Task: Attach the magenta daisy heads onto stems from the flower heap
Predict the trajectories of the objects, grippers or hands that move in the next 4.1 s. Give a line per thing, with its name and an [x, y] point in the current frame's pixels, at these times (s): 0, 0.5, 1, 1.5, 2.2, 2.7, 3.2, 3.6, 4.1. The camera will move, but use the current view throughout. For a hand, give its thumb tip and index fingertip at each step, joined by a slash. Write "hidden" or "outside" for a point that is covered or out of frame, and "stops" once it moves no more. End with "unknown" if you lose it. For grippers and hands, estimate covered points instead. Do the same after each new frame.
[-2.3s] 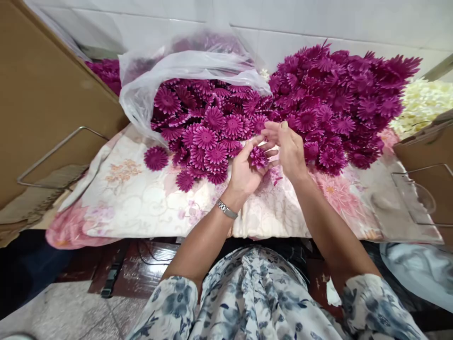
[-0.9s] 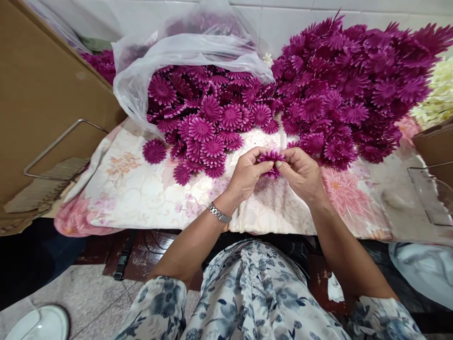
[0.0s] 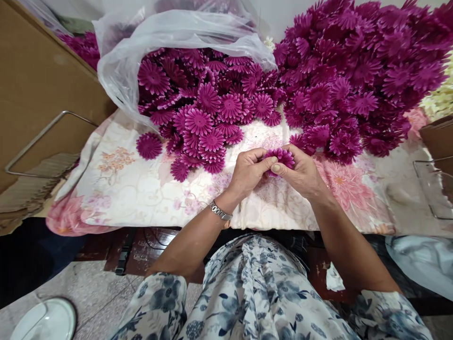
stack of magenta daisy heads: [278, 161] [276, 165] [272, 162] [264, 161] [264, 158] [265, 159] [260, 158] stops
magenta daisy head: hidden hidden hidden hidden hidden hidden [293, 148] [278, 152] hidden
left hand: [281, 157]/[272, 167] [279, 158]/[267, 173] [267, 146]/[274, 150] [258, 141]/[270, 151] [250, 137]/[275, 142] [260, 136]/[271, 152] [261, 137]/[274, 149] [281, 157]/[274, 163] [256, 140]/[272, 148]
right hand: [271, 167]/[277, 160] [277, 160]/[278, 167] [270, 162]/[273, 144] [270, 156]/[267, 159] [291, 150]/[289, 142] [276, 154]/[273, 157] [296, 150]/[294, 151] [281, 157]/[279, 159] [352, 126]/[349, 126]

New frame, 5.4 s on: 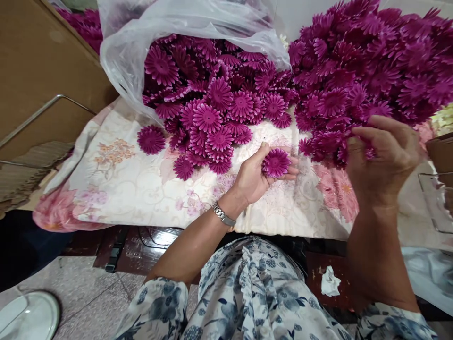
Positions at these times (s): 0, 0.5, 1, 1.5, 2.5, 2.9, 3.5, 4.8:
left hand: [266, 142]/[292, 149] [274, 146]/[282, 156] [277, 143]/[288, 157] [288, 166]/[286, 167] [288, 163]/[288, 159] [288, 164]/[289, 158] [296, 170]/[296, 158] [286, 167]/[290, 161]
right hand: [350, 139]/[353, 132] [283, 162]/[280, 164] [313, 152]/[312, 154] [318, 150]/[314, 153] [290, 163]/[287, 165] [290, 166]/[291, 167] [296, 165]/[295, 165] [300, 164]/[300, 160]

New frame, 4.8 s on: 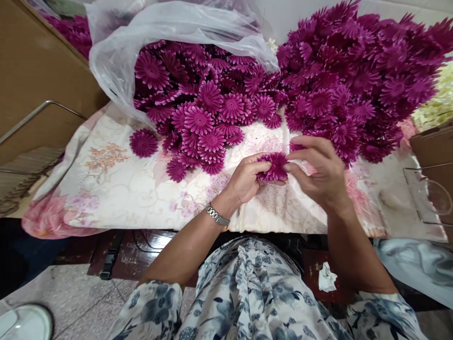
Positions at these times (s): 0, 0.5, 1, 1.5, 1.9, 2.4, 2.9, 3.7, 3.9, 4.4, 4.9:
stack of magenta daisy heads: [273, 167] [273, 168] [273, 167] [273, 167] [272, 165] [267, 164] [269, 164] [269, 164] [269, 163] [267, 163] [262, 163]
left hand: [276, 167]/[279, 160] [275, 166]/[280, 158] [273, 163]/[277, 156] [280, 169]/[282, 158] [273, 167]/[275, 156] [277, 165]/[276, 152] [281, 169]/[279, 150] [271, 169]/[270, 152] [274, 167]/[274, 151] [277, 165]/[271, 157] [274, 165]/[271, 157]
right hand: [290, 163]/[289, 159] [299, 158]/[300, 157] [291, 164]/[290, 158] [279, 166]/[278, 167] [351, 132]/[352, 126] [276, 163]/[273, 165] [279, 163]/[276, 165] [346, 137]/[346, 128] [286, 158]/[290, 156] [284, 157]/[285, 160] [277, 164]/[283, 164]

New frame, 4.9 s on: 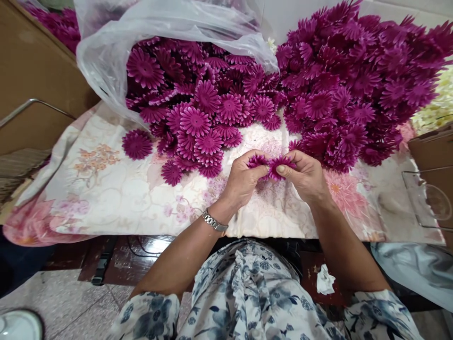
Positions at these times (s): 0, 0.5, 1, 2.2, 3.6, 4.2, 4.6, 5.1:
stack of magenta daisy heads: [261, 167] [265, 167] [268, 168] [269, 172] [272, 181] [282, 166] [273, 162] [273, 161]
magenta daisy head: [281, 168] [283, 166] [363, 126] hidden hidden hidden hidden hidden
left hand: [273, 169]/[270, 161] [283, 167]/[274, 159] [274, 162]/[267, 159] [280, 161]/[275, 162] [282, 181]/[273, 178] [286, 158]/[279, 159] [290, 156]/[279, 159] [277, 157]/[280, 150]
right hand: [276, 168]/[282, 167] [282, 164]/[275, 158] [341, 131]/[363, 113] [273, 175]/[278, 173] [281, 179]/[282, 188] [311, 156]/[324, 134] [317, 152]/[309, 154] [293, 163]/[295, 151]

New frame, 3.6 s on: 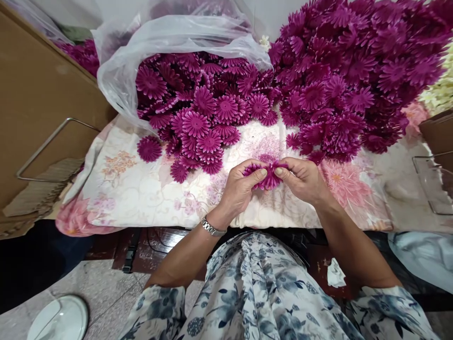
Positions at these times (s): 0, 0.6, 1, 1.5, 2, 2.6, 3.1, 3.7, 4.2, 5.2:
stack of magenta daisy heads: [265, 173] [273, 158] [265, 155] [267, 154] [273, 158] [269, 157] stops
left hand: [273, 171]/[267, 169] [277, 150]/[271, 152] [281, 148]/[272, 151] [270, 150]/[273, 143] [277, 154]/[283, 148] [270, 149]/[282, 145] [267, 144]/[274, 147] [263, 140]/[282, 148] [264, 141]/[272, 147] [273, 156]/[271, 149]
right hand: [273, 170]/[276, 179] [303, 146]/[315, 124] [309, 142]/[303, 145] [285, 155]/[287, 143] [276, 155]/[274, 148] [355, 121]/[386, 82] [272, 154]/[269, 146] [350, 113]/[388, 73] [269, 154]/[265, 144] [283, 151]/[274, 151]

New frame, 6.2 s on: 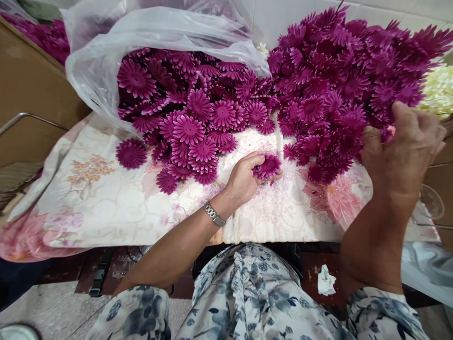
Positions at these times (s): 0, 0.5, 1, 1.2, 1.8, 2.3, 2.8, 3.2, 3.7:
stack of magenta daisy heads: [268, 167] [270, 168] [269, 166] [271, 167] [271, 165] [265, 161] [260, 153] [256, 160] [260, 154]
magenta daisy head: hidden hidden hidden hidden hidden [302, 150] [298, 155] [266, 187] [266, 170]
left hand: [267, 160]/[271, 155] [274, 163]/[275, 160] [269, 163]/[273, 157] [270, 163]/[274, 156] [272, 163]/[272, 156] [270, 156]/[268, 157] [263, 139]/[255, 171] [252, 140]/[268, 154] [252, 133]/[269, 141]
right hand: [365, 127]/[391, 105] [281, 161]/[277, 162] [350, 128]/[373, 104] [302, 148]/[308, 137] [280, 161]/[276, 164] [301, 149]/[300, 150] [298, 155]/[295, 158] [271, 183]/[266, 182] [276, 167]/[272, 170]

